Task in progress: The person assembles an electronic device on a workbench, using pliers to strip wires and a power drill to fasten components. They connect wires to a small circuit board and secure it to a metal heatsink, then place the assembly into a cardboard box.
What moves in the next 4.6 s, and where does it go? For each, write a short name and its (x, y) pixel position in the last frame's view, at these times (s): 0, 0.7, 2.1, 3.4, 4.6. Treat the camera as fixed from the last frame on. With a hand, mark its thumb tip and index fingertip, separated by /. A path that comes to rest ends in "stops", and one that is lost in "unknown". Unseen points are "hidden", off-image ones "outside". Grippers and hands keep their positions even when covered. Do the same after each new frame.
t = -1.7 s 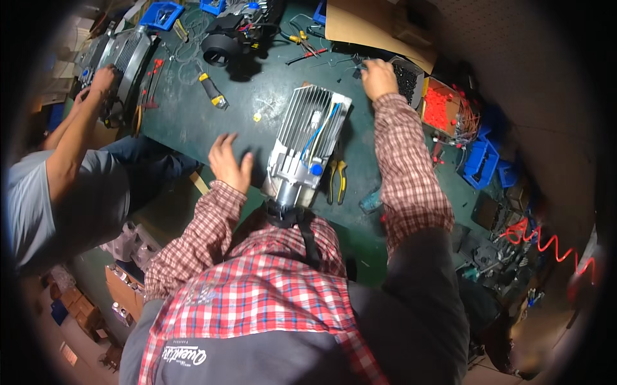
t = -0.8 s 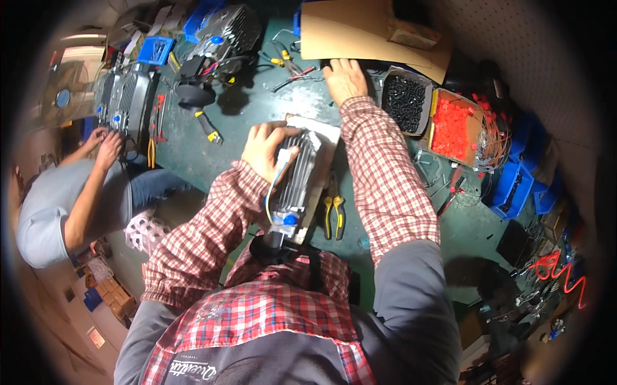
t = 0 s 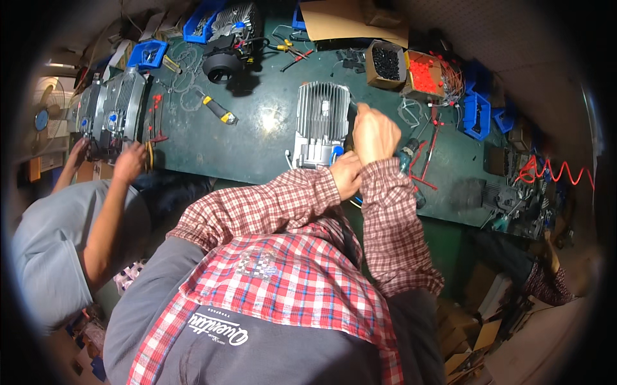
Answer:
silver finned motor assembly: (322, 127) (320, 137) (326, 139) (322, 140) (305, 136)
thin metal wire hook: (353, 103) (327, 71) (326, 73) hidden hidden
left hand: (367, 176)/(371, 168) (327, 96)/(315, 62) (333, 98)/(326, 68) (319, 92)/(327, 70) (296, 86)/(293, 87)
right hand: (363, 115)/(363, 112) (348, 67)/(335, 63) (332, 57)/(333, 54) (333, 133)/(335, 132) (455, 134)/(457, 135)

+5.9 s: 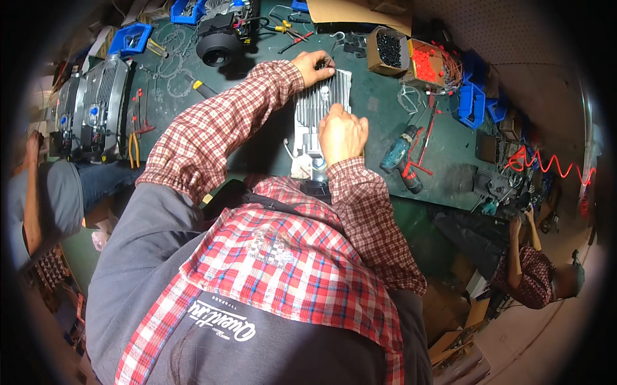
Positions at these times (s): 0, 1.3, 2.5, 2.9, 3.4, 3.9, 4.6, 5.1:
left hand: (334, 73)/(330, 65) (314, 90)/(328, 66) (329, 111)/(326, 68) (334, 110)/(333, 70) (334, 107)/(333, 71) (331, 106)/(332, 71) (335, 108)/(336, 74) (334, 109)/(335, 79)
right hand: (328, 119)/(333, 119) (328, 127)/(335, 128) (336, 118)/(359, 97) (331, 126)/(346, 107) (332, 129)/(344, 107) (327, 128)/(343, 106) (336, 127)/(350, 112) (333, 128)/(345, 116)

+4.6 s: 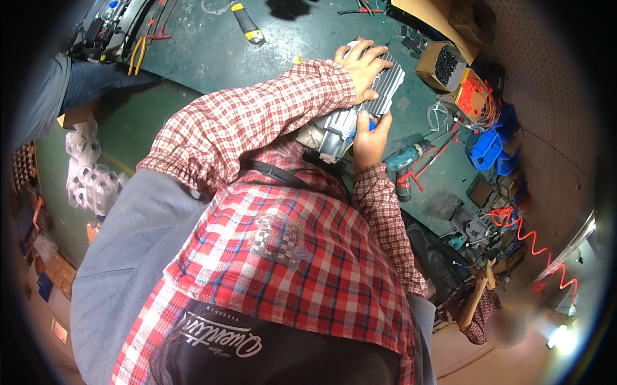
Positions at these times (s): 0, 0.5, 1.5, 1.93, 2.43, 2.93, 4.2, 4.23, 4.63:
silver finned motor assembly: (357, 108) (355, 109) (340, 80) stops
teal cordless drill: (406, 159) (406, 159) (406, 159) (406, 159) (406, 159) (406, 159) (412, 165) (410, 167) (187, 57)
left hand: (371, 94)/(390, 64) (370, 95)/(387, 68) (445, 8)/(459, 14) (184, 28)/(191, 17) (122, 136)/(123, 124) (126, 166)/(129, 159) (147, 130)/(153, 127) (147, 128)/(153, 125) (122, 145)/(127, 139)
right hand: (363, 112)/(382, 104) (363, 113)/(380, 108) (338, 138)/(356, 131) (437, 136)/(438, 133) (189, 64)/(200, 49) (149, 67)/(151, 61) (384, 176)/(401, 171) (374, 175)/(393, 168) (211, 75)/(218, 61)

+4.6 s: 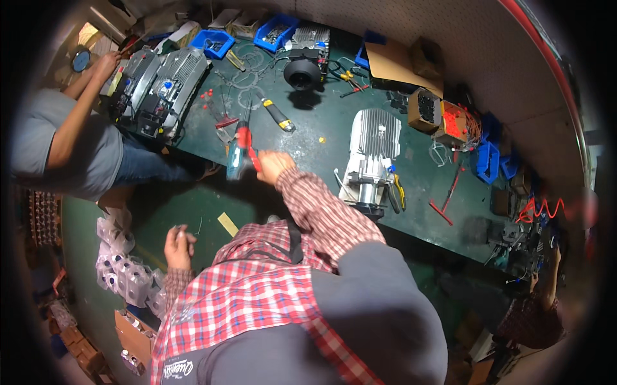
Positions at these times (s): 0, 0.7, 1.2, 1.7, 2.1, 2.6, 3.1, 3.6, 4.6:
thin metal wire hook: hidden hidden hidden hidden (353, 200) (398, 189) (388, 213) (384, 151) (402, 223)
teal cordless drill: (241, 154) (248, 129) stops
yellow and blue needle-nose pliers: (348, 76) (356, 73) (363, 71) (306, 227) (400, 215) (426, 183) (425, 181) (452, 193) (430, 246)
left hand: (181, 231)/(184, 226) (199, 243)/(199, 236) (232, 194)/(237, 194) (311, 233)/(322, 215) (353, 200)/(360, 196) (408, 189)/(412, 163) (408, 179)/(411, 157) (382, 159)/(383, 154) (408, 234)/(382, 226)
right hand: (261, 172)/(266, 160) (343, 78)/(347, 76) (355, 72)/(362, 74) (320, 258)/(318, 247) (384, 228)/(390, 219) (427, 204)/(437, 187) (425, 200)/(434, 185) (449, 209)/(450, 196) (426, 268)/(425, 250)

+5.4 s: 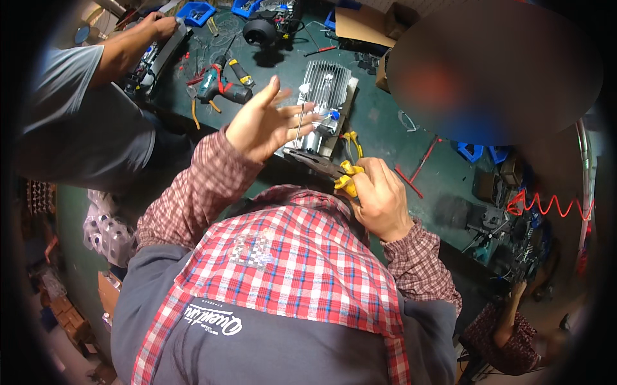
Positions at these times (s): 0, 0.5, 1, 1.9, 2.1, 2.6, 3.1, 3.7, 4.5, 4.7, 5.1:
silver finned motor assembly: (322, 104) (322, 104) (322, 104) (322, 104) (322, 104) (322, 104) (322, 104) (315, 129) stops
thin metal wire hook: (300, 120) (299, 108) (295, 113) (292, 124) (296, 128) (293, 98) (337, 91) (347, 86) (339, 60) (337, 71) (333, 101)
yellow and blue needle-nose pliers: (342, 176) (327, 195) (325, 185) (319, 195) (318, 198) (392, 168) stops
left hand: (281, 81)/(291, 84) (296, 96)/(305, 105) (295, 93)/(303, 103) (296, 96)/(302, 108) (303, 99)/(308, 111) (284, 74)/(288, 74) (344, 74)/(348, 73) (327, 83)/(331, 55) (326, 82)/(329, 55) (321, 82)/(325, 54) (326, 86)/(336, 58)
right hand: (349, 187)/(358, 180) (336, 204)/(344, 201) (340, 195)/(345, 188) (329, 206)/(340, 203) (329, 207)/(339, 205) (383, 174)/(395, 172) (344, 133)/(345, 128) (360, 106)/(353, 98) (331, 44)/(343, 51) (332, 21)/(339, 35) (330, 104)/(333, 96)

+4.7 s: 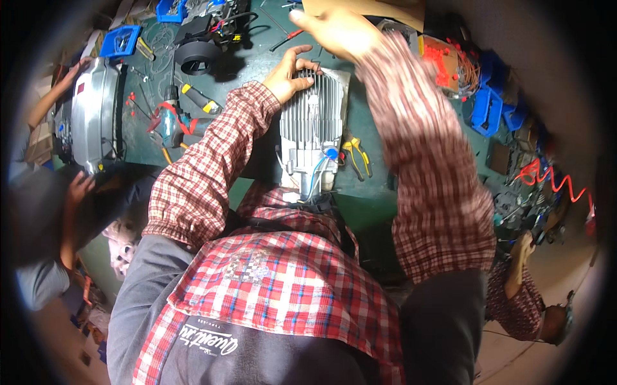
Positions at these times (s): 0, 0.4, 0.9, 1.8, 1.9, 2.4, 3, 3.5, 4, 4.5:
silver finned motor assembly: (311, 133) (316, 132) (314, 135) (312, 133) (315, 132) (316, 133) (318, 135) (318, 138) (322, 140) (329, 135)
thin metal wire hook: (322, 71) (325, 102) (327, 106) (320, 107) (324, 107) (333, 111) (335, 104) hidden hidden hidden
left hand: (311, 81)/(310, 50) (317, 85)/(322, 51) (316, 84)/(327, 80) (311, 88)/(329, 68) (312, 88)/(330, 67) (318, 93)/(330, 68) (317, 116)/(330, 66) (322, 116)/(332, 58) (332, 120)/(335, 59) (333, 121)/(343, 65)
right hand: (300, 19)/(314, 31) (323, 105)/(324, 97) (323, 102)/(327, 96) (324, 104)/(322, 99) (325, 103)/(324, 97) (324, 102)/(328, 97) (332, 105)/(336, 90) (327, 103)/(329, 92) (334, 108)/(339, 89) (333, 140)/(355, 115)

